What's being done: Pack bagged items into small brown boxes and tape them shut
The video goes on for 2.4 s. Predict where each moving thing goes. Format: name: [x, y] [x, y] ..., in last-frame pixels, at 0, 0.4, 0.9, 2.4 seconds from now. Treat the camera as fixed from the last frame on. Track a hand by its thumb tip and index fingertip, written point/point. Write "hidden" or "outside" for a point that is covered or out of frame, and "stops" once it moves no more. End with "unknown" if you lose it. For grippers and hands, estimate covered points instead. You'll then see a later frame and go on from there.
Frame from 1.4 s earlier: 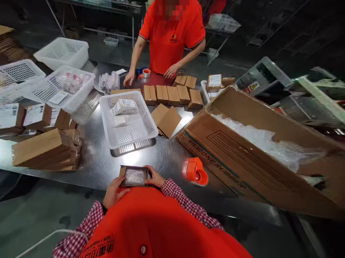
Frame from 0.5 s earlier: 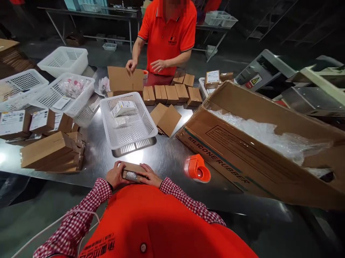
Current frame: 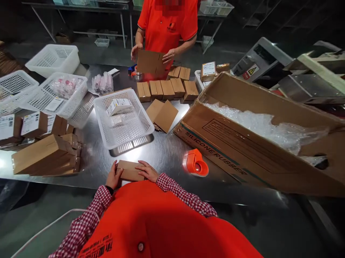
orange tape dispenser: [196, 163] [195, 161] [143, 169] [146, 176]
right hand: [137, 173]/[134, 169] [184, 165]/[195, 158] [147, 168]/[145, 161] [145, 173]/[142, 169]

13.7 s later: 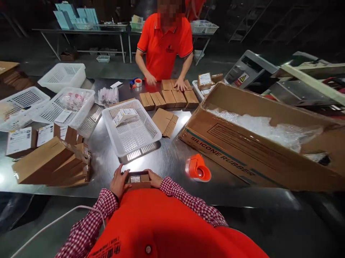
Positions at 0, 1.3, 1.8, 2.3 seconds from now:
orange tape dispenser: [198, 168] [138, 180] [133, 179] [148, 182]
right hand: [143, 183]/[142, 172] [143, 179]/[141, 172] [140, 177]/[136, 173] [150, 179]/[147, 175]

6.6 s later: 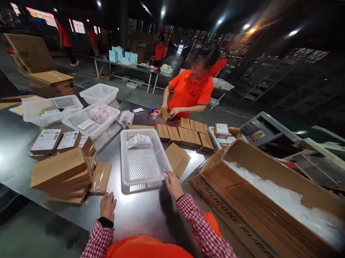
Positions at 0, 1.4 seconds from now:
right hand: [166, 178]/[163, 172] [145, 145]/[143, 145]

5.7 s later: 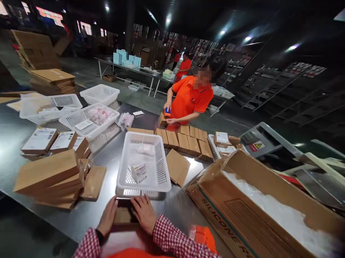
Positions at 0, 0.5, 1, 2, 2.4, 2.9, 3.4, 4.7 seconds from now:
small brown cardboard box: [126, 214] [129, 214] [132, 214] [134, 230] [135, 234] [134, 242] [135, 234] [141, 249]
orange tape dispenser: [204, 239] [204, 239] [204, 239] [204, 239] [204, 239] [204, 239] [204, 239] [163, 249]
clear bubble-bagged item: [145, 150] [143, 147] [148, 151] [129, 230] [129, 233] [135, 244] [133, 235] hidden
right hand: [133, 215]/[128, 201] [145, 144]/[146, 145] [147, 152]/[148, 148] [133, 243]/[133, 229] [134, 240]/[130, 236] outside/[146, 224] [139, 250]/[141, 223] outside/[165, 240]

